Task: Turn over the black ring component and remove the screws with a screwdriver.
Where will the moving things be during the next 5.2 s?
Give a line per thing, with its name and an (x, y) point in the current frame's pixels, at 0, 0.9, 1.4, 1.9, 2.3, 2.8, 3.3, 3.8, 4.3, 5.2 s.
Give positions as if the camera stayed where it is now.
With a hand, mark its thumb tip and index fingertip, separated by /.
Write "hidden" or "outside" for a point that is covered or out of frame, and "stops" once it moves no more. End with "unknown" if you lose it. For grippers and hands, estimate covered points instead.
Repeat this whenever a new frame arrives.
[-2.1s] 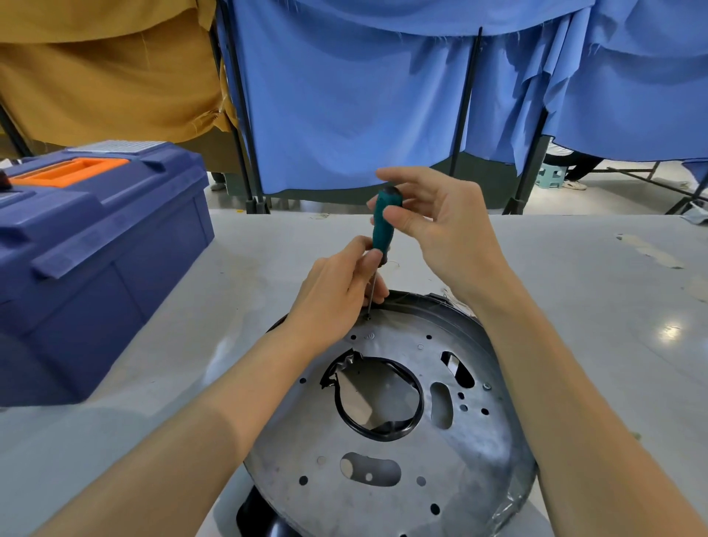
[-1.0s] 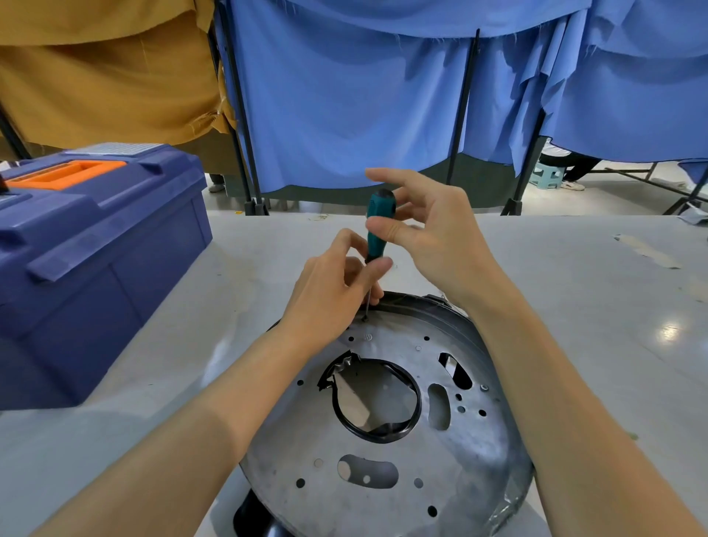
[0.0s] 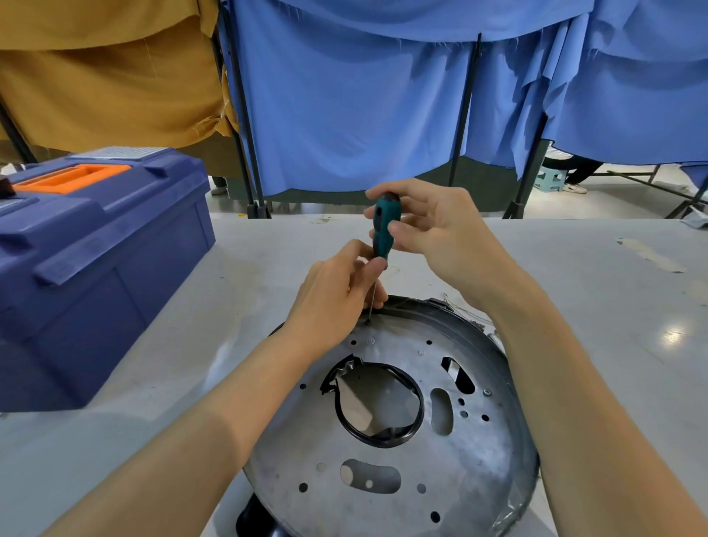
left hand: (382, 257)/(381, 267) (392, 263)/(378, 264) (386, 259)/(383, 261) (378, 253)/(386, 264) (378, 256)/(386, 261) (388, 260)/(380, 267) (395, 260)/(381, 262) (373, 251)/(383, 265) (383, 258)/(385, 265) (400, 263)/(377, 262)
right hand: (387, 226)/(368, 195) (370, 227)/(368, 185) (382, 227)/(377, 191) (390, 227)/(379, 201) (392, 226)/(379, 199) (378, 221)/(369, 199) (369, 227)/(366, 193) (386, 220)/(383, 198) (387, 217)/(377, 196) (366, 220)/(360, 196)

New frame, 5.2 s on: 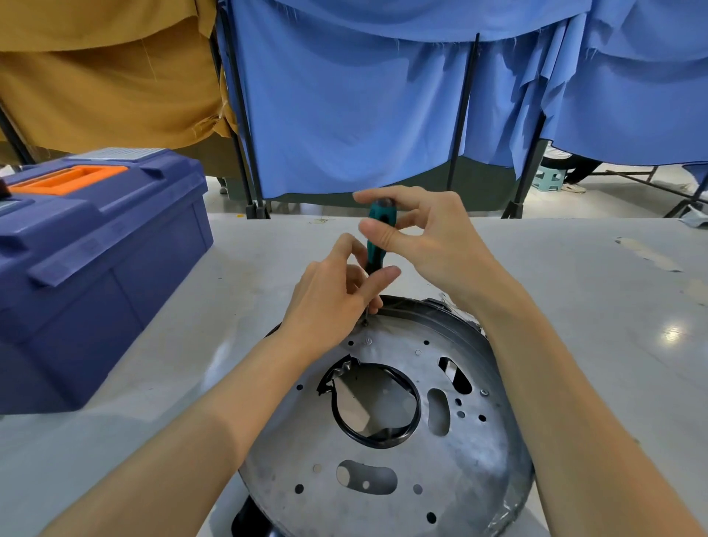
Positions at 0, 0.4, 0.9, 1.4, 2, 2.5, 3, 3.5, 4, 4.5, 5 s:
teal-handled screwdriver: (375, 256) (375, 255) (377, 253) (377, 252) (377, 255) (379, 252) (380, 253) (378, 254) (446, 212) (451, 302) (452, 303)
left hand: (396, 263)/(374, 262) (393, 264)/(374, 261) (388, 259)/(380, 262) (377, 252)/(379, 263) (393, 263)/(374, 266) (379, 256)/(382, 260) (367, 256)/(379, 268) (392, 264)/(373, 265) (369, 293)/(374, 295) (353, 308)/(369, 304) (357, 308)/(361, 306)
right hand: (362, 220)/(355, 197) (359, 220)/(355, 197) (378, 220)/(372, 185) (387, 226)/(374, 197) (360, 223)/(360, 193) (375, 224)/(376, 183) (386, 222)/(373, 195) (365, 224)/(360, 192) (431, 173)/(426, 143) (396, 317)/(397, 308) (395, 314)/(399, 306)

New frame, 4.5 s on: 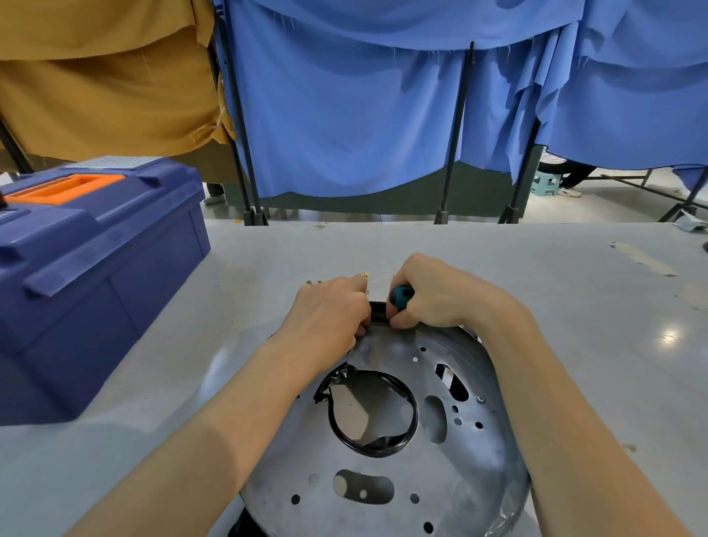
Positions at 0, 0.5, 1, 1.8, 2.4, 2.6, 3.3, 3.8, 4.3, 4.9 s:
teal-handled screwdriver: (448, 309) (448, 309) (449, 308) (449, 308) (450, 290) (454, 287) (563, 334) (571, 334) (553, 330) (501, 313)
small silver metal spacer: hidden hidden hidden hidden (377, 299) (378, 285) (498, 348) (507, 347) stops
left hand: (350, 315)/(366, 311) (354, 315)/(359, 313) (345, 318)/(362, 312) (367, 305)/(368, 298) (355, 283)/(374, 277) (357, 280)/(375, 278) (365, 307)/(361, 299) (365, 307)/(361, 301) (352, 304)/(346, 299) (372, 313)/(344, 296)
right hand: (393, 323)/(394, 315) (392, 321)/(396, 313) (394, 320)/(398, 315) (391, 319)/(398, 313) (374, 297)/(383, 294) (374, 295)/(386, 293) (501, 336)/(512, 328) (499, 324)/(520, 314) (465, 351)/(492, 354) (435, 325)/(447, 322)

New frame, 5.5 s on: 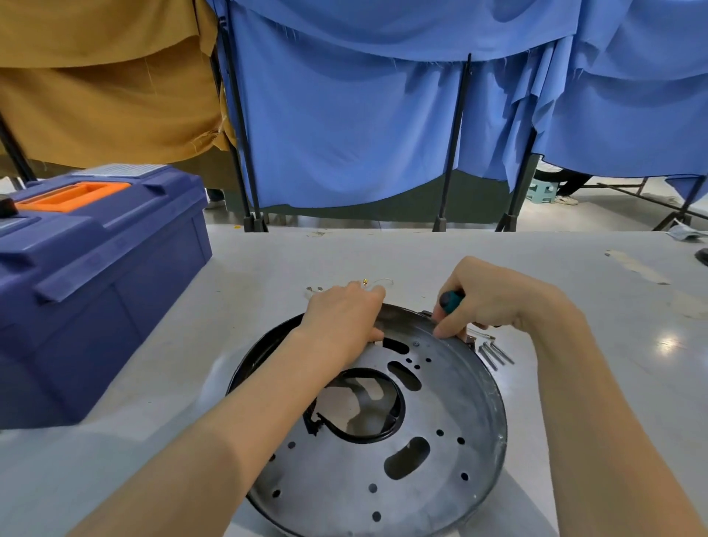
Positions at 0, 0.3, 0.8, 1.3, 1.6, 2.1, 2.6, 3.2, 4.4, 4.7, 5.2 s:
teal-handled screwdriver: (496, 319) (471, 314) (489, 318) (458, 242) (426, 264) (420, 275) (417, 273) (406, 270) (396, 272) stops
round metal plate with black ring: (366, 419) (385, 440) (396, 439) (398, 440) (397, 441) (397, 441) (397, 440) stops
left hand: (382, 325)/(371, 296) (370, 318)/(342, 311) (363, 318)/(347, 322) (373, 319)/(351, 328) (372, 321)/(353, 327) (374, 323)/(354, 322) (374, 322)/(356, 322) (408, 270)/(415, 258) (393, 265)/(410, 269) (413, 274)/(389, 277) (406, 277)/(391, 284)
right hand: (437, 335)/(440, 329) (399, 323)/(408, 319) (428, 330)/(433, 327) (459, 189)/(443, 215) (429, 210)/(434, 248) (415, 224)/(422, 254) (407, 227)/(419, 253) (395, 227)/(400, 245) (401, 247)/(388, 216) (378, 244)/(373, 216) (379, 240)/(372, 219)

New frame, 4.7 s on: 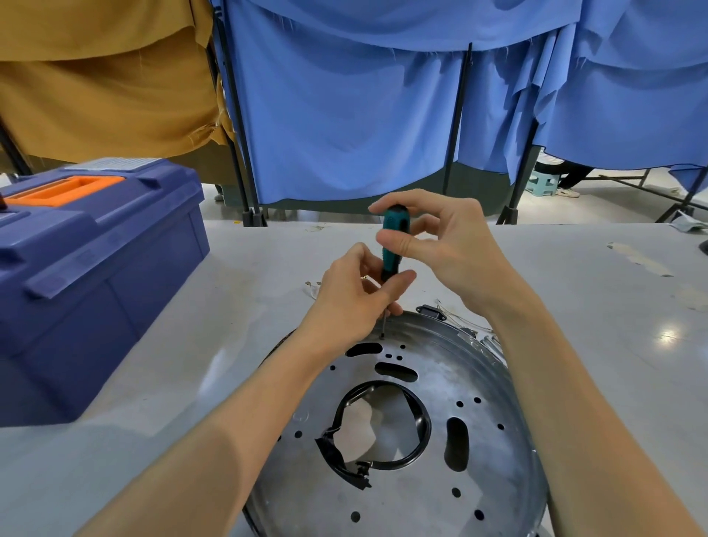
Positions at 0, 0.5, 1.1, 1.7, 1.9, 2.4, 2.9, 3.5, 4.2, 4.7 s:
left hand: (413, 268)/(389, 271) (406, 271)/(390, 278) (395, 263)/(403, 274) (404, 258)/(398, 273) (390, 257)/(401, 268) (395, 257)/(405, 266) (391, 266)/(401, 270) (389, 258)/(411, 272) (396, 261)/(401, 276) (393, 261)/(397, 275)
right hand: (377, 236)/(372, 208) (378, 233)/(370, 211) (382, 232)/(378, 206) (371, 240)/(368, 209) (399, 238)/(381, 205) (407, 236)/(384, 207) (405, 225)/(387, 204) (409, 237)/(383, 206) (382, 230)/(377, 202) (383, 228)/(377, 207)

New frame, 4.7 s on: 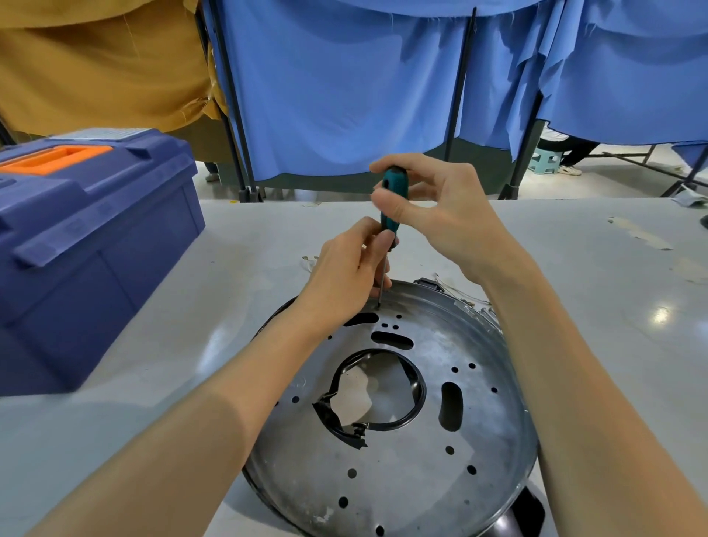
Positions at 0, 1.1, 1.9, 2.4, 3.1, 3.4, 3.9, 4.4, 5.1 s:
left hand: (389, 231)/(393, 245) (404, 232)/(382, 248) (407, 232)/(385, 246) (405, 228)/(385, 245) (389, 228)/(396, 239) (406, 235)/(382, 245) (394, 226)/(393, 240) (390, 227)/(398, 243) (396, 228)/(387, 242)
right hand: (380, 195)/(373, 173) (375, 196)/(369, 158) (377, 192)/(369, 172) (376, 198)/(371, 172) (398, 198)/(379, 167) (376, 196)/(368, 168) (394, 198)/(380, 159) (399, 197)/(377, 167) (381, 197)/(371, 161)

